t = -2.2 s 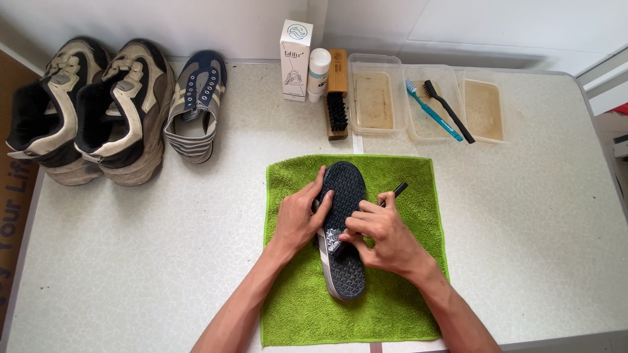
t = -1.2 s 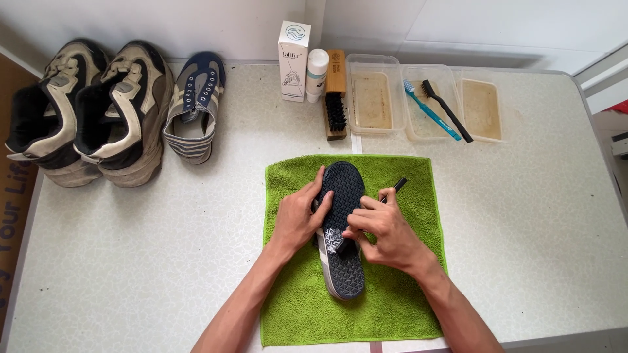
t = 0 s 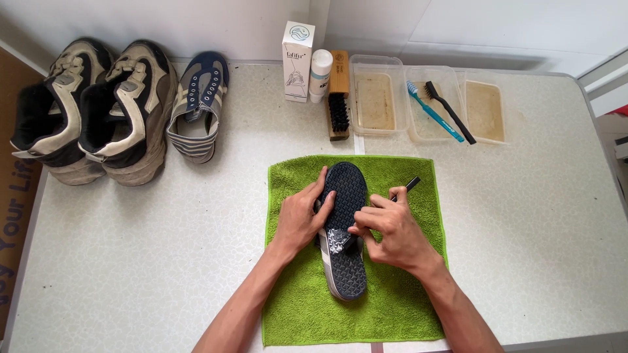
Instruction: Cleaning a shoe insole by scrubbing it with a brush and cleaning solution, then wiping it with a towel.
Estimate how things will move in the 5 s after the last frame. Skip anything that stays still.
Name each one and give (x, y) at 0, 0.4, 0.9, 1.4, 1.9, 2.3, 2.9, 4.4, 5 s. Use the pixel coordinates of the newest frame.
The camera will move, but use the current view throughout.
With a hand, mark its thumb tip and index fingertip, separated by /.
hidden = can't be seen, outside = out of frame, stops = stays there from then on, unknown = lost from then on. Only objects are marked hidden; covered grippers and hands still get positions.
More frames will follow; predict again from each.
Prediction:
right hand: (351, 226)/(365, 236) (349, 224)/(365, 234) (349, 224)/(364, 234) (349, 228)/(363, 237) (344, 227)/(358, 236) (341, 228)/(355, 239) (340, 229)/(354, 241) (340, 217)/(352, 229) (340, 222)/(352, 232)

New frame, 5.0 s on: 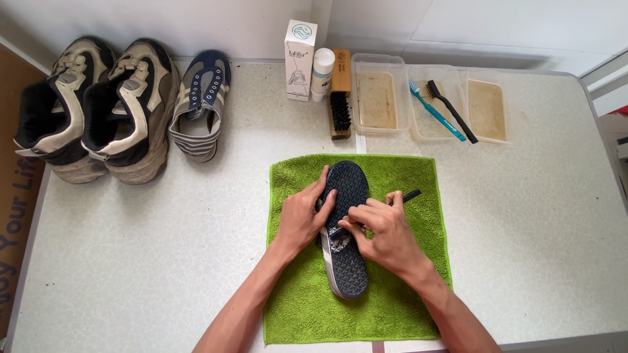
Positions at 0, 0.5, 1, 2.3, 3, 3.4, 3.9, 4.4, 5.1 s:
navy and grey sneaker with dark sole: (343, 228) (347, 229) (346, 229) (346, 228) (362, 223) (362, 223) (366, 228) (368, 228) (372, 226)
black narrow scrubbing brush: (385, 207) (397, 199) (413, 178) (501, 133) stops
left hand: (336, 194)/(331, 167) (335, 198)/(336, 166) (333, 194)/(333, 167) (335, 194)/(334, 167) (289, 181)/(275, 159) (301, 187)/(297, 180) (370, 237)/(369, 202) (354, 216)/(340, 186) (376, 243)/(353, 186)
right hand: (341, 221)/(354, 231) (364, 202)/(380, 172) (410, 174)/(410, 171) (448, 147)/(439, 141) (365, 190)/(367, 188) (362, 193)/(367, 187) (366, 195)/(361, 182) (373, 197)/(368, 173) (364, 193)/(367, 187)

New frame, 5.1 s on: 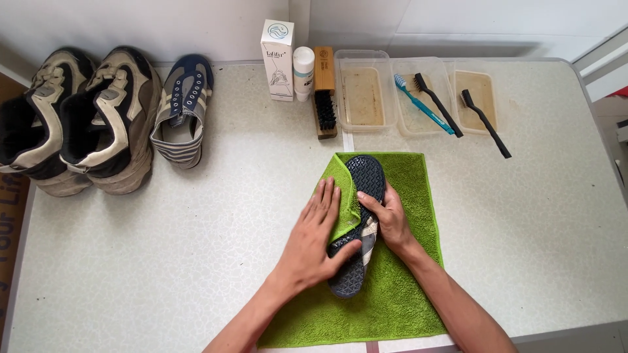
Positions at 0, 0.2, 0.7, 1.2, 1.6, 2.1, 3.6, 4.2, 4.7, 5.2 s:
left hand: (363, 242)/(339, 186) (347, 228)/(344, 189) (363, 250)/(372, 212) (344, 230)/(364, 210) (320, 215)/(332, 199) (322, 236)/(343, 239) (342, 229)/(337, 221) (333, 215)/(331, 211) (342, 222)/(326, 203) (324, 209)/(322, 206)
right hand: (350, 193)/(353, 186) (361, 193)/(358, 178) (371, 192)/(362, 174) (368, 185)/(366, 178) (366, 187)/(369, 184) (366, 181)/(369, 185) (365, 183)/(371, 181) stops

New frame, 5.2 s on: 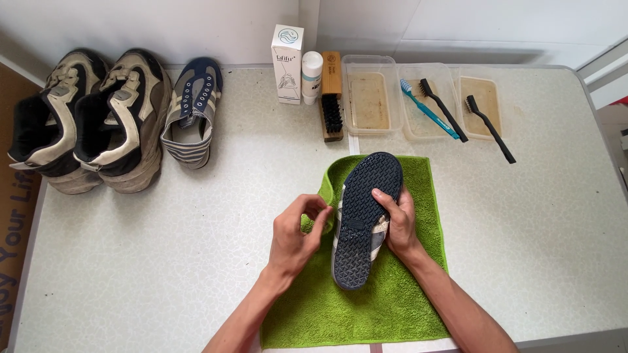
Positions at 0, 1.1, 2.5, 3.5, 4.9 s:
left hand: (330, 211)/(328, 208) (341, 234)/(354, 211) (339, 224)/(337, 185) (344, 234)/(342, 182) (315, 198)/(308, 182)

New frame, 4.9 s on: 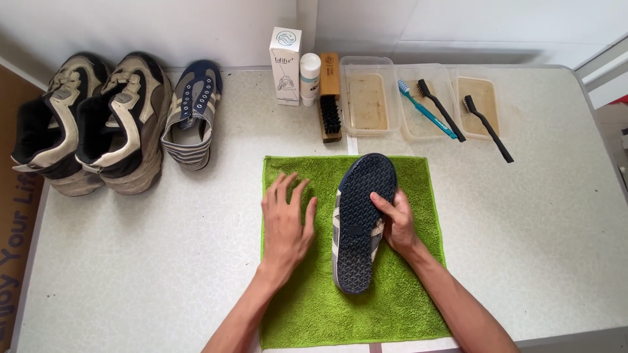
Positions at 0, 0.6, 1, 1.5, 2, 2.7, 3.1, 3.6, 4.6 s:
navy and grey sneaker with dark sole: (360, 222) (355, 227) (355, 227) (334, 228) (330, 230) (329, 227) (325, 217) (332, 217) (333, 217)
black narrow scrubbing brush: (489, 128) (489, 128) (489, 128) (489, 128) (489, 128) (501, 124) (487, 124) (520, 126) (420, 163)
left hand: (315, 198)/(307, 182) (325, 209)/(337, 195) (329, 205)/(346, 197) (317, 199)/(331, 186) (304, 200)/(321, 182) (322, 204)/(321, 186) (313, 196)/(313, 176) (336, 227)/(316, 179) (321, 236)/(323, 186)
right hand: (371, 195)/(371, 183) (355, 204)/(358, 190) (361, 201)/(358, 191) (364, 196)/(360, 183) (508, 152)/(517, 137) (479, 157)/(494, 142) (479, 160)/(487, 142) (492, 167)/(501, 147) (408, 164)/(418, 155)

